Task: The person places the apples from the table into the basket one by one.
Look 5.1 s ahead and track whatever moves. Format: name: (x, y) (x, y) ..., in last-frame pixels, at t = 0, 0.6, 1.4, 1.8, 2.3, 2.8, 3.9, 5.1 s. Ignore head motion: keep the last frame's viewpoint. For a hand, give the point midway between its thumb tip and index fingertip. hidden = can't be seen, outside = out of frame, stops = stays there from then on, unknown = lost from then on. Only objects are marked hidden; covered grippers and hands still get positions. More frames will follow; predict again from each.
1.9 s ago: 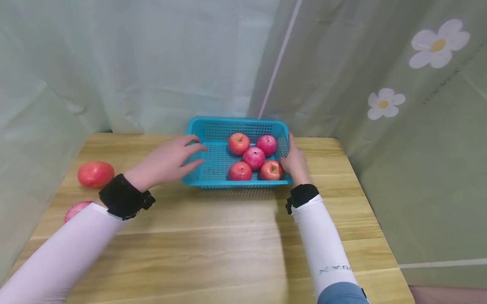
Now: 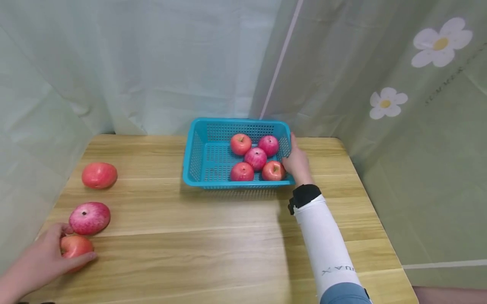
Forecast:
orange-red apple: (73, 253) (68, 251) (64, 252) (57, 250) (49, 239) (52, 227) (115, 191) (198, 157)
left hand: (73, 241) (72, 245) (68, 248) (61, 244) (52, 232) (54, 221) (117, 186) (201, 158)

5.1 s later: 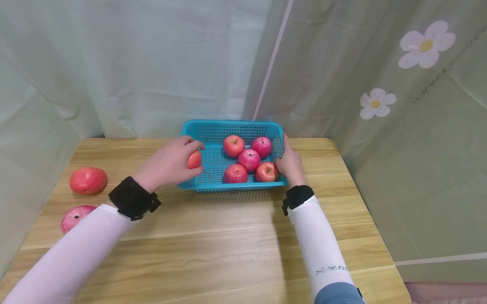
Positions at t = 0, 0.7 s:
orange-red apple: (190, 160) (220, 149)
left hand: (193, 160) (219, 149)

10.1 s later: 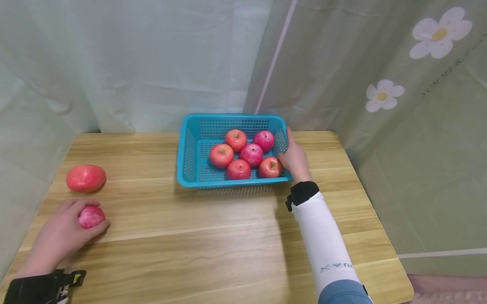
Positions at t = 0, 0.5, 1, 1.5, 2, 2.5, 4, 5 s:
pink-red streaked apple: (87, 219) (88, 218) (87, 218) (99, 213) (115, 201) (140, 195) (199, 176) (206, 170)
left hand: (93, 216) (93, 214) (94, 212) (105, 209) (119, 196) (144, 191) (201, 175) (208, 168)

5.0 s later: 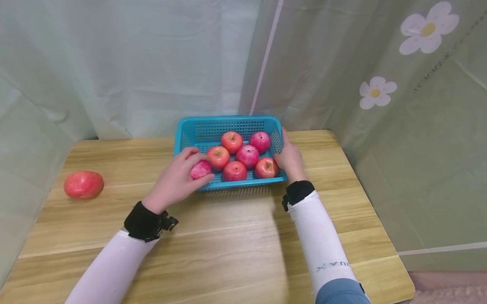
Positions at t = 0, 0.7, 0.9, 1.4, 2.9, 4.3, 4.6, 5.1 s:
left hand: (203, 171) (206, 168) (206, 170) (206, 170) (207, 173) (172, 159) (140, 164) (80, 163)

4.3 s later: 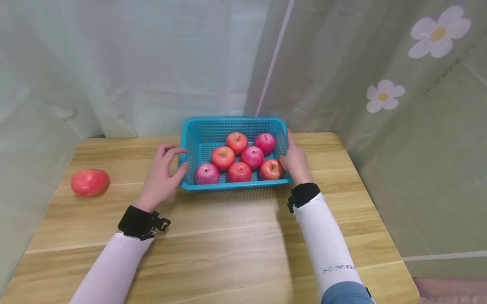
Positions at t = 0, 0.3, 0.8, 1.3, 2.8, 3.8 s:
bright red apple: (90, 182) (90, 182) (90, 182) (92, 180) (93, 182) (107, 167)
left hand: (178, 158) (147, 163) (87, 161) (92, 178) (93, 177) (108, 161)

